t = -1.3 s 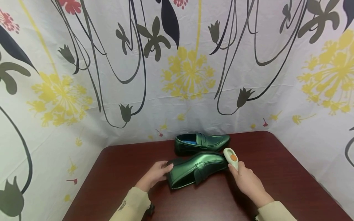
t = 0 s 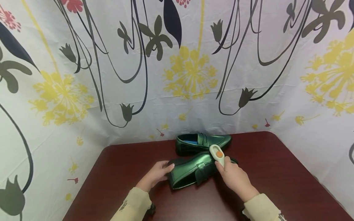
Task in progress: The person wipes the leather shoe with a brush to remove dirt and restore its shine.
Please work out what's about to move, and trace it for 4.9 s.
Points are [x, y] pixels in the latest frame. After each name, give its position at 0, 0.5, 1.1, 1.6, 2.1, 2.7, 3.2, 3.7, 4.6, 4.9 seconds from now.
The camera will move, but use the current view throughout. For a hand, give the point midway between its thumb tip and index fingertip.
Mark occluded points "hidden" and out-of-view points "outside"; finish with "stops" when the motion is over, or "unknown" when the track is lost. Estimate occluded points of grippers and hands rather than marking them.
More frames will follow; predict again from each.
white shoe brush with orange button: [221, 158] [218, 157] [212, 158] [205, 161] [203, 161] [200, 163] [195, 165] [190, 167] [183, 172] [180, 175]
right hand: [224, 164] [221, 164] [216, 163] [210, 166] [208, 168] [205, 169] [201, 171] [195, 173] [188, 179] [186, 181]

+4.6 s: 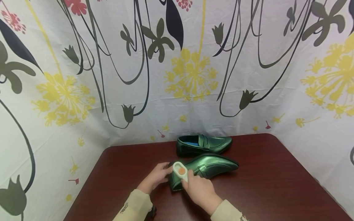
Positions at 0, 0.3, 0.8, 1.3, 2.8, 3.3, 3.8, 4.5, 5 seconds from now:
white shoe brush with orange button: [184, 174] [181, 176] [178, 180] [178, 179] [201, 165] [212, 164] [221, 164] [234, 166] [245, 168]
left hand: [177, 166] [177, 166] [177, 166] [177, 166] [178, 166] [178, 165] [177, 165] [177, 163] [179, 173]
right hand: [189, 180] [187, 182] [184, 186] [185, 185] [206, 171] [217, 169] [225, 171] [238, 174] [247, 175]

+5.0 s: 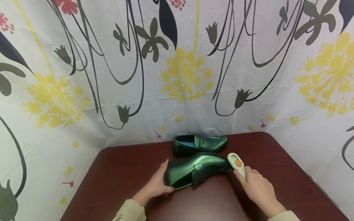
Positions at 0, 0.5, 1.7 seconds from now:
white shoe brush with orange button: [240, 167] [251, 174] [251, 178]
left hand: [175, 174] [173, 171] [175, 155]
right hand: [242, 173] [253, 181] [252, 187]

